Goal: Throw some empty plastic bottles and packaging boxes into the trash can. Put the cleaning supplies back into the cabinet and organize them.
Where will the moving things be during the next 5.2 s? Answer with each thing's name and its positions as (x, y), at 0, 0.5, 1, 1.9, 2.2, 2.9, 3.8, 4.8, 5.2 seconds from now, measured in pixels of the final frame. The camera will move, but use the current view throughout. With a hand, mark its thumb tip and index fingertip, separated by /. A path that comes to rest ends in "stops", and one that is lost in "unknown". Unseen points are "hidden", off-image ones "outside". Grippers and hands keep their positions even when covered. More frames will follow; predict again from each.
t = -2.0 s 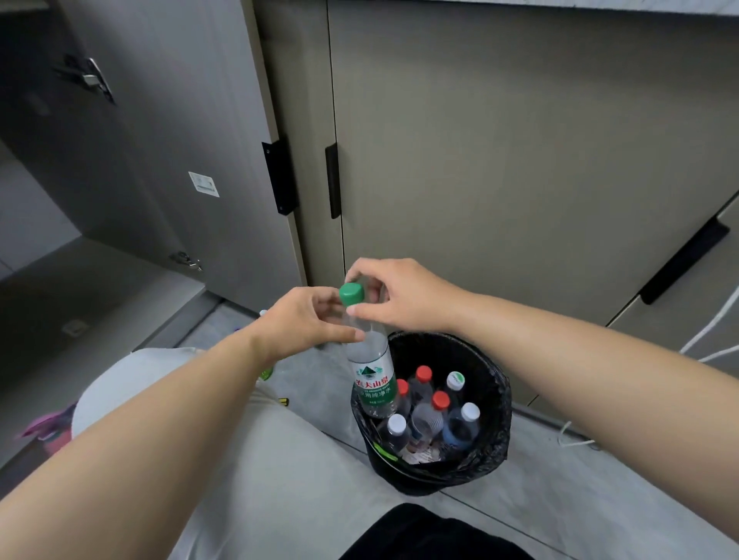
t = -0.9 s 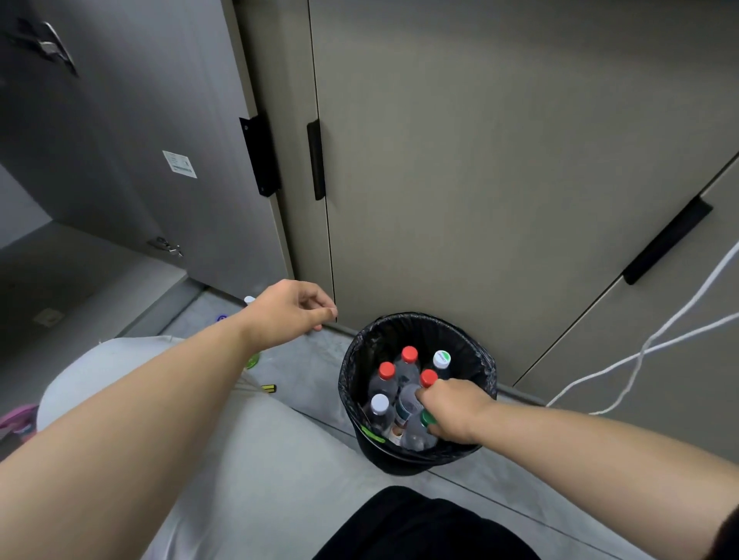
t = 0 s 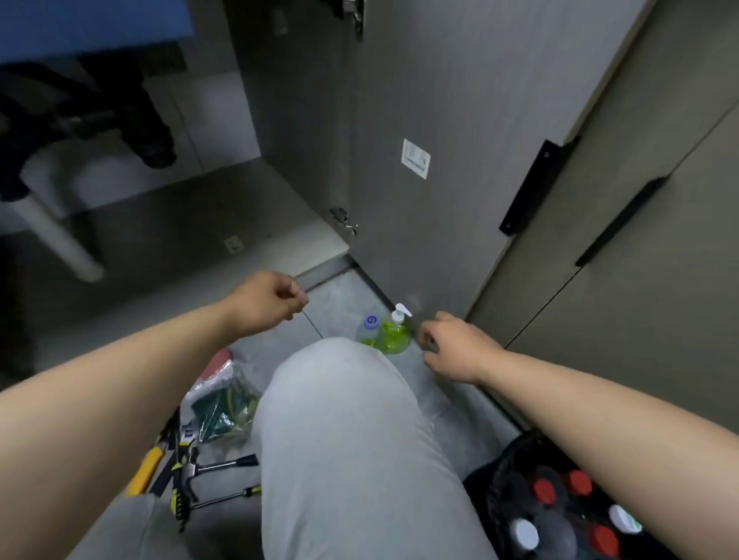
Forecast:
green soap bottle with white pump: (395, 333) (388, 327) (350, 299) (321, 276) (322, 275) stops
clear bottle of green liquid with purple cap: (369, 335) (369, 335) (369, 335) (369, 335) (369, 335) (369, 335) (362, 341) (309, 282) (299, 277)
pink spray bottle: (216, 365) (216, 365) (216, 365) (239, 317) (270, 303) (337, 289) (346, 288) stops
left hand: (301, 303)/(304, 308) (260, 310)/(266, 306) (216, 316)/(216, 309) (243, 306)/(245, 300) (285, 291)/(283, 281) (270, 293)/(278, 290) (269, 296)/(274, 295) (239, 321)/(246, 320) (219, 361)/(222, 350)
right hand: (425, 352)/(421, 347) (401, 307)/(398, 304) (357, 274)/(356, 272) (307, 260)/(307, 258) (288, 282)/(290, 276) (346, 262)/(368, 268) (364, 327)/(366, 316) (313, 260)/(315, 257) (278, 314)/(276, 306)

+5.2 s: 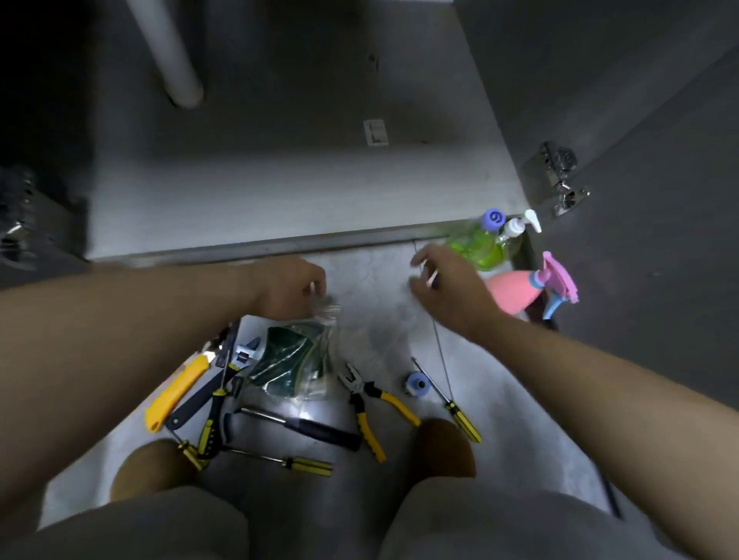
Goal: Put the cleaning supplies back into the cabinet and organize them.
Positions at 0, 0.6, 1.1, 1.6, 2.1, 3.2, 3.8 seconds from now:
green and yellow sponges in plastic bags: (292, 358) (305, 352) (365, 223) hidden hidden hidden (570, 232)
left hand: (314, 309)/(321, 291) (308, 336)/(297, 339) (330, 167)/(295, 180) unknown
right hand: (415, 281)/(417, 267) (304, 353)/(312, 361) (417, 222)/(351, 198) unknown

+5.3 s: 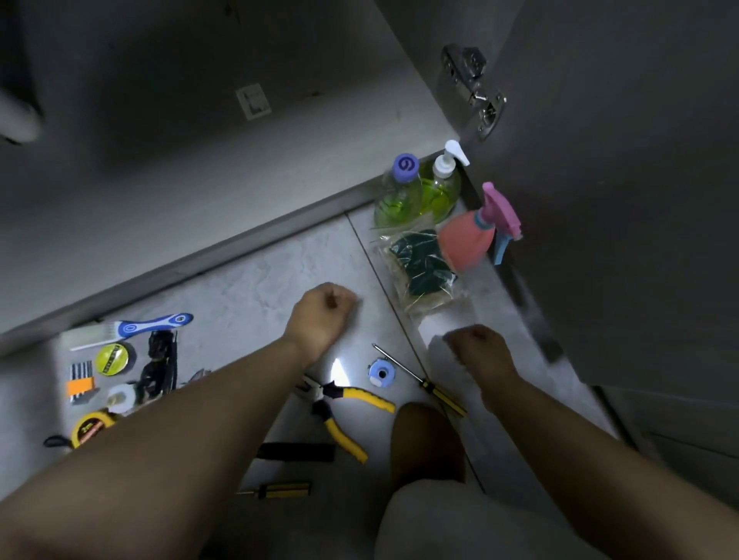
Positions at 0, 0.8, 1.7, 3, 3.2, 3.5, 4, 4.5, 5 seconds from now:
small blue plastic fitting: (381, 372) (346, 350) (228, 350) (227, 349) (237, 348) (238, 350) (300, 260) (300, 243) (302, 241)
small white plastic fitting: (121, 398) (121, 398) (121, 398) (118, 397) (122, 397) (121, 389) (199, 336) (273, 333) (275, 317)
screwdriver with yellow and black handle: (425, 383) (392, 338) (310, 373) stops
left hand: (353, 298)/(352, 308) (347, 353)/(350, 337) (208, 363)/(208, 345) (111, 409)/(106, 385) (110, 403)/(111, 390) (109, 395)/(105, 392) (185, 336)/(183, 329) (263, 342)/(256, 329) (256, 331)/(249, 309)
right hand: (450, 337)/(447, 346) (401, 357)/(413, 358) (332, 358)/(330, 334) (216, 357)/(210, 331) (233, 359)/(224, 341) (225, 358)/(223, 350) (297, 257)/(291, 255) (307, 263)/(295, 241) (267, 316)/(269, 305)

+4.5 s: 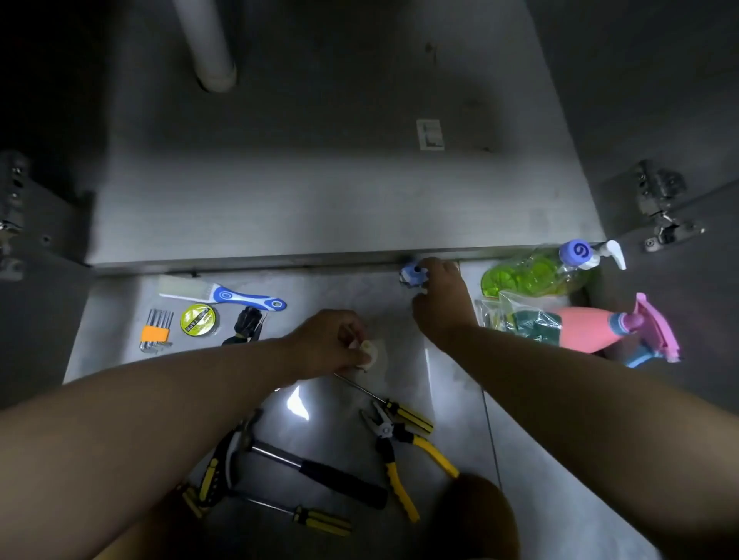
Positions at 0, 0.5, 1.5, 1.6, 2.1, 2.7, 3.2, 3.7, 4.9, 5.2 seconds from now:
small white plastic fitting: (365, 353) (371, 338) (406, 308) (407, 309) (414, 310) stops
bundled black cable: (246, 324) (246, 324) (246, 324) (246, 325) (247, 327) (334, 356) (378, 382) (531, 472) (583, 393) (583, 393)
tape roll with yellow-green label: (199, 320) (199, 320) (199, 320) (199, 320) (199, 320) (209, 321) (219, 321) (414, 377) (538, 435) (557, 424)
left hand: (363, 362)/(358, 346) (361, 349)/(356, 324) (278, 361)/(280, 353) (262, 352)/(260, 344) (233, 347)/(231, 342) (208, 331)/(209, 310) (227, 341)/(212, 311) (417, 407)/(433, 373) (501, 448)/(507, 409) (458, 422)/(464, 411)
right hand: (425, 300)/(419, 274) (373, 337)/(378, 327) (400, 319)/(399, 305) (385, 328)/(381, 318) (313, 354)/(308, 355) (323, 345)/(323, 352) (368, 379)/(377, 383) (523, 472)/(535, 468) (535, 446)/(539, 445) (544, 440)/(562, 432)

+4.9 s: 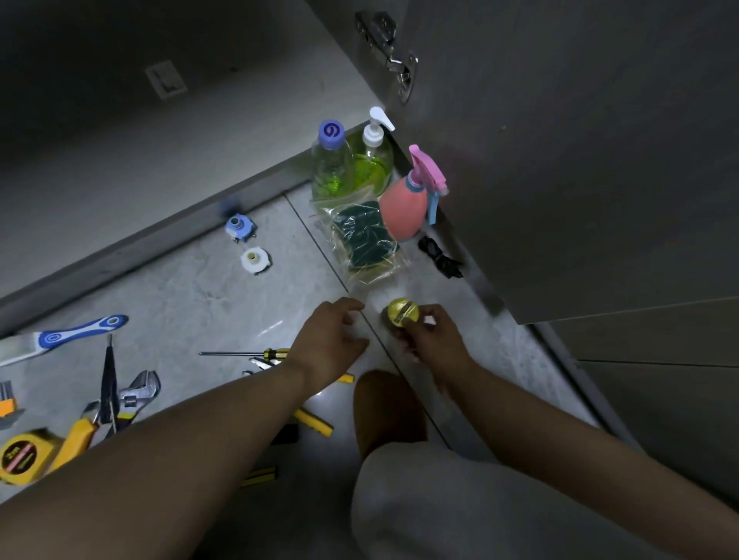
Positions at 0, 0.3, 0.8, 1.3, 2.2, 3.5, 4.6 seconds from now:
tape roll with yellow-green label: (402, 313) (420, 295) stops
yellow tape measure: (25, 457) (25, 457) (25, 457) (47, 443) (79, 387) (278, 310) (280, 218)
hex key set in orange holder: (7, 402) (7, 402) (7, 402) (7, 402) (7, 402) (89, 364) (234, 307)
left hand: (365, 340)/(363, 305) (322, 338)/(327, 326) (161, 325)/(173, 311) (52, 455)/(16, 431) (68, 391)/(46, 392) (86, 366)/(78, 373) (221, 319)/(224, 302)
right hand: (401, 323)/(410, 321) (416, 314)/(431, 299) (274, 352)/(299, 373) (116, 365)/(131, 361) (122, 407)/(110, 372) (266, 319)/(273, 300) (259, 295)/(252, 290)

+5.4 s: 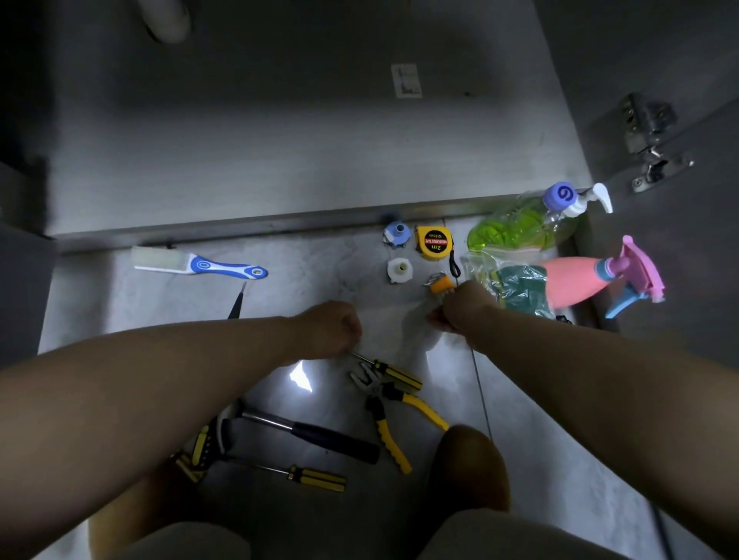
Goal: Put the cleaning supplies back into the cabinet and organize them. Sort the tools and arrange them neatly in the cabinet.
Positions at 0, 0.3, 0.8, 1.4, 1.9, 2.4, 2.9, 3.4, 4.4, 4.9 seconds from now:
brush with blue and white handle: (197, 264) (197, 264) (217, 268) (312, 294) (433, 304) (560, 462) (547, 421) (550, 409) stops
bunch of yellow utility knife, wrench and screwdriver: (195, 400) (195, 400) (195, 400) (195, 400) (195, 400) (195, 400) (195, 400) (195, 400) (230, 370) (273, 361)
claw hammer with black handle: (300, 428) (300, 428) (300, 428) (300, 428) (300, 428) (300, 428) (300, 428) (300, 428) (300, 428) (313, 416)
left hand: (354, 333)/(355, 332) (337, 332)/(342, 330) (210, 285)/(226, 250) (297, 300)/(306, 288) (403, 314)/(426, 290) (510, 405)/(516, 382) (442, 380)/(467, 385) (383, 381)/(398, 365) (234, 410)/(210, 367) (270, 399)/(254, 339)
right hand: (441, 305)/(439, 301) (436, 308)/(441, 296) (353, 336)/(349, 337) (337, 308)/(330, 270) (467, 336)/(472, 320) (559, 494)/(582, 519) (551, 424)/(555, 444) (495, 410)/(495, 414) (383, 405)/(399, 402) (322, 435)/(320, 416)

